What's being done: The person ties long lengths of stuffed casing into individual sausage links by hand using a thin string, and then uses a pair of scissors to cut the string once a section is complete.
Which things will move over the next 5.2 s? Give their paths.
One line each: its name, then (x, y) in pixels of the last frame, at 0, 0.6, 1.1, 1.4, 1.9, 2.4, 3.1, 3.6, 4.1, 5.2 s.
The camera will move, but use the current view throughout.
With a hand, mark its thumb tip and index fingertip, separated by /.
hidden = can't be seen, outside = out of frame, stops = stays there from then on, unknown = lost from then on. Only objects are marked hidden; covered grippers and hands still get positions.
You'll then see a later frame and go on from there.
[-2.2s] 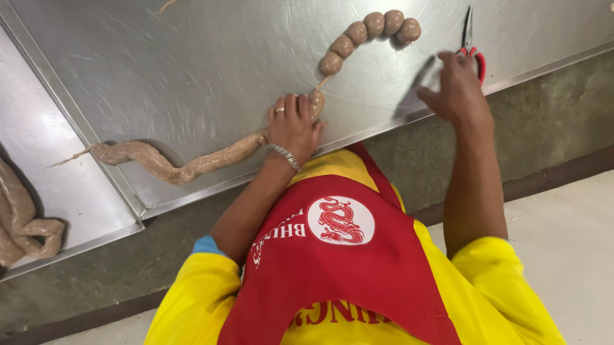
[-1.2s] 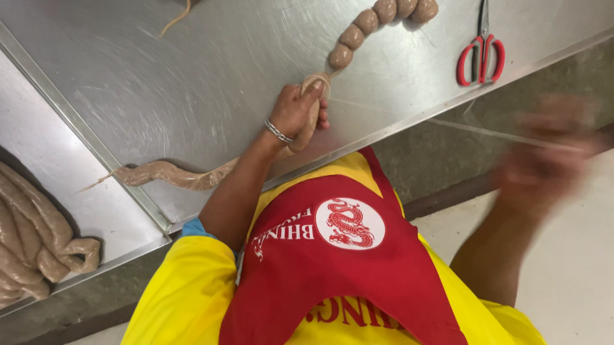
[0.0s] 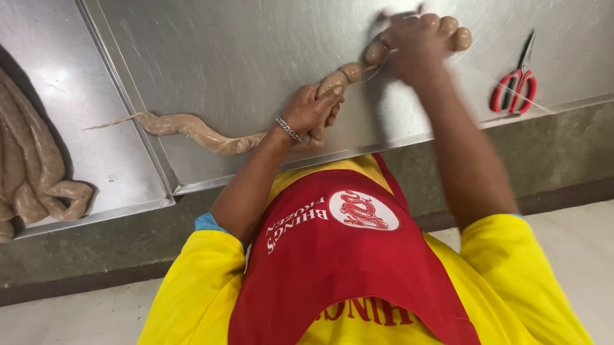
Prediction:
stuffed sausage casing with tied links: (331, 84) (335, 88) (327, 89) (324, 89) (324, 90) (328, 92) (329, 87) (331, 85) (333, 74) (306, 56)
thin white string: (485, 77) (445, 163) (422, 163) (403, 153) (356, 128) (422, 182) (474, 99) (477, 156) (353, 139) (412, 58)
left hand: (340, 93)/(342, 98) (335, 91)/(337, 107) (314, 82)/(331, 91) (329, 100)/(334, 95) (330, 95)/(329, 116) (320, 90)/(326, 105) (324, 101)/(322, 112) (321, 98)/(323, 117) (306, 81)/(318, 98) (282, 89)/(301, 91)
right hand: (387, 61)/(393, 31) (514, 184)/(507, 178) (448, 183)/(445, 186) (468, 69)/(488, 40) (410, 165)/(403, 163) (426, 208)/(425, 209) (375, 76)/(380, 55) (485, 175)/(482, 170) (408, 200)/(407, 205) (431, 48)/(462, 9)

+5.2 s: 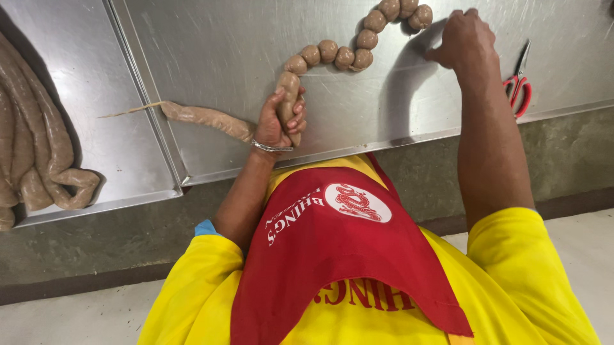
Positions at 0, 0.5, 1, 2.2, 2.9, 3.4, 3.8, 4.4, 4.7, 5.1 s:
stuffed sausage casing with tied links: (307, 59) (315, 57) (332, 71) (325, 66) (320, 78) (313, 76) (316, 78) (316, 82) (315, 81) (309, 80)
thin white string: (408, 68) (407, 59) (358, 130) (482, 117) (351, 125) (436, 192) (413, 170) (462, 115) (344, 118) (387, 145)
left hand: (282, 90)/(301, 93) (307, 90)/(315, 101) (316, 98)/(319, 115) (308, 116)/(299, 106) (309, 97)/(311, 120) (293, 102)/(301, 113) (297, 102)/(301, 110) (307, 109)/(311, 118) (309, 111)/(312, 119) (301, 105)/(301, 111)
right hand: (425, 59)/(456, 24) (428, 39)/(433, 4) (365, 145)/(358, 126) (471, 126)/(477, 126) (363, 138)/(362, 118) (411, 209)/(406, 207) (451, 181)/(442, 181) (357, 71)/(361, 52) (348, 151)/(336, 116) (445, 154)/(437, 154)

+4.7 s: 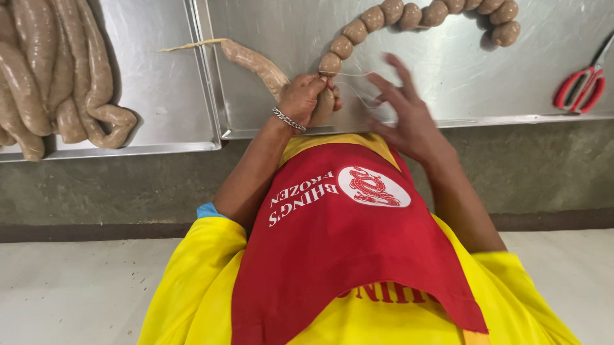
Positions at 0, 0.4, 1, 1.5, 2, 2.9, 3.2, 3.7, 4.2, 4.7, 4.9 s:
stuffed sausage casing with tied links: (341, 48) (335, 45) (338, 46) (340, 50) (336, 45) (344, 44) (357, 40) (370, 49) (364, 34) (354, 24) (351, 31)
thin white string: (369, 91) (406, 129) (418, 101) (352, 96) (470, 136) (414, 151) (415, 152) (390, 90) (384, 87) (479, 151) (414, 174)
left hand: (329, 80)/(332, 89) (322, 73)/(322, 79) (326, 78)/(332, 90) (324, 80)/(332, 89) (325, 76)/(331, 88) (332, 79)/(335, 87) (332, 81)/(336, 92) (351, 100)/(351, 110) (345, 62)/(361, 90) (344, 73)/(349, 68) (339, 70)/(344, 68)
right hand: (368, 128)/(361, 88) (467, 146)/(458, 145) (515, 122)/(518, 110) (354, 101)/(350, 58) (556, 143)/(590, 129) (460, 186)/(456, 175) (437, 171)/(436, 177) (497, 56)/(528, 34) (384, 111)/(359, 84) (603, 205)/(601, 206) (468, 208)/(464, 204)

